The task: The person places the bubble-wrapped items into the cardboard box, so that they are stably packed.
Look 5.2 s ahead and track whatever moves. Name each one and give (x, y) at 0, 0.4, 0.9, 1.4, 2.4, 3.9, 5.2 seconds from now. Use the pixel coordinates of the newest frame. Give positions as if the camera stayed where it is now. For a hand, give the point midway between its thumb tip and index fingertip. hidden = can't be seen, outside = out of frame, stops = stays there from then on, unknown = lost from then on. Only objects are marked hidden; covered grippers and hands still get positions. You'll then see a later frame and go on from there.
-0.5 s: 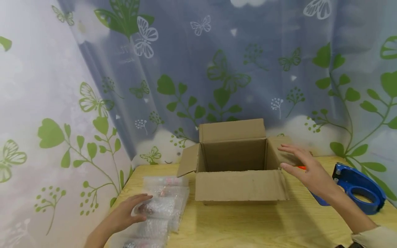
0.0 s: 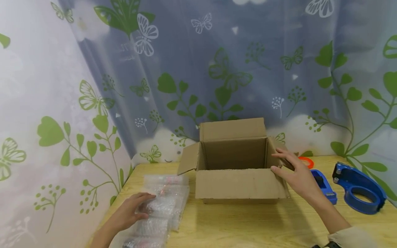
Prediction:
bubble-wrapped dark reddish item: (156, 206) (157, 206) (154, 193) (151, 178) (196, 152) (245, 160) hidden
left hand: (156, 202) (156, 202) (151, 193) (149, 178) (190, 153) (238, 158) (237, 163)

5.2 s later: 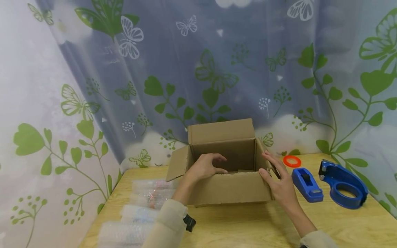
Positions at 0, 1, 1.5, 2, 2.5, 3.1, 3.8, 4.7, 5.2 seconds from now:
bubble-wrapped white item: (126, 233) (126, 233) (126, 233) (126, 233) (126, 233) (126, 233) (125, 232) (126, 209) (127, 190)
left hand: (226, 164) (200, 164) (173, 175) (155, 192) (137, 212) (136, 223) (134, 223) (133, 202) (129, 186)

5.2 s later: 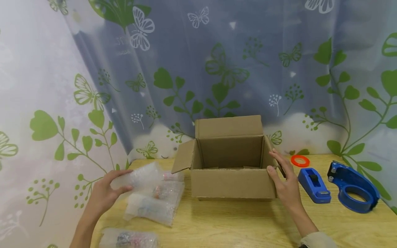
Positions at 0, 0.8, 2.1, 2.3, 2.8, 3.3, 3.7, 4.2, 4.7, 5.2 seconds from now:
bubble-wrapped white item: (138, 179) (168, 152) (227, 145) (233, 147) (234, 150) (235, 154) (232, 159) (228, 163) stops
left hand: (136, 176) (163, 151) (219, 141) (225, 143) (229, 146) (230, 150) (228, 150) (227, 148) (226, 146) (220, 152)

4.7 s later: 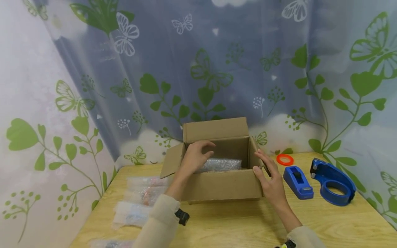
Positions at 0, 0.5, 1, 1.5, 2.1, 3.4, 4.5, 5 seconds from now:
bubble-wrapped pink and black item: (116, 245) (116, 245) (116, 245) (116, 245) (116, 245) (124, 246) (130, 216) (134, 191)
left hand: (214, 148) (208, 154) (191, 157) (168, 169) (146, 191) (125, 237) (129, 212) (132, 190)

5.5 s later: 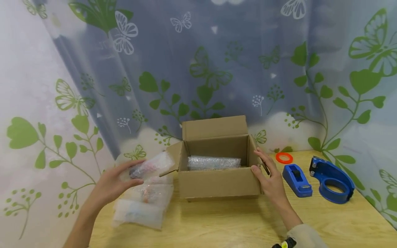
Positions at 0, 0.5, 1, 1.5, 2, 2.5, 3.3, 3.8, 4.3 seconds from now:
bubble-wrapped pink and black item: (149, 168) (172, 155) (191, 148) (209, 149) (220, 155) (220, 160) hidden hidden hidden
left hand: (148, 168) (168, 157) (187, 149) (204, 150) (214, 154) (215, 158) (215, 157) (206, 154) (172, 154)

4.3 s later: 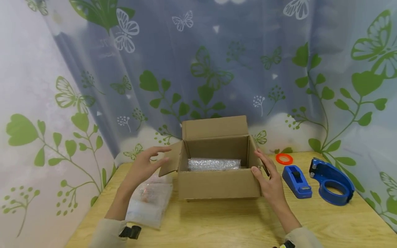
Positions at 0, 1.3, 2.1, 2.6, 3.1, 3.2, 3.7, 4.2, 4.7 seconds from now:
bubble-wrapped light blue item: (141, 214) (141, 214) (142, 215) (144, 216) (141, 207) (140, 205) (136, 194) (139, 185) (143, 171)
left hand: (172, 153) (139, 202) (138, 212) (138, 213) (134, 207) (134, 205) (129, 193) (128, 183) (136, 171)

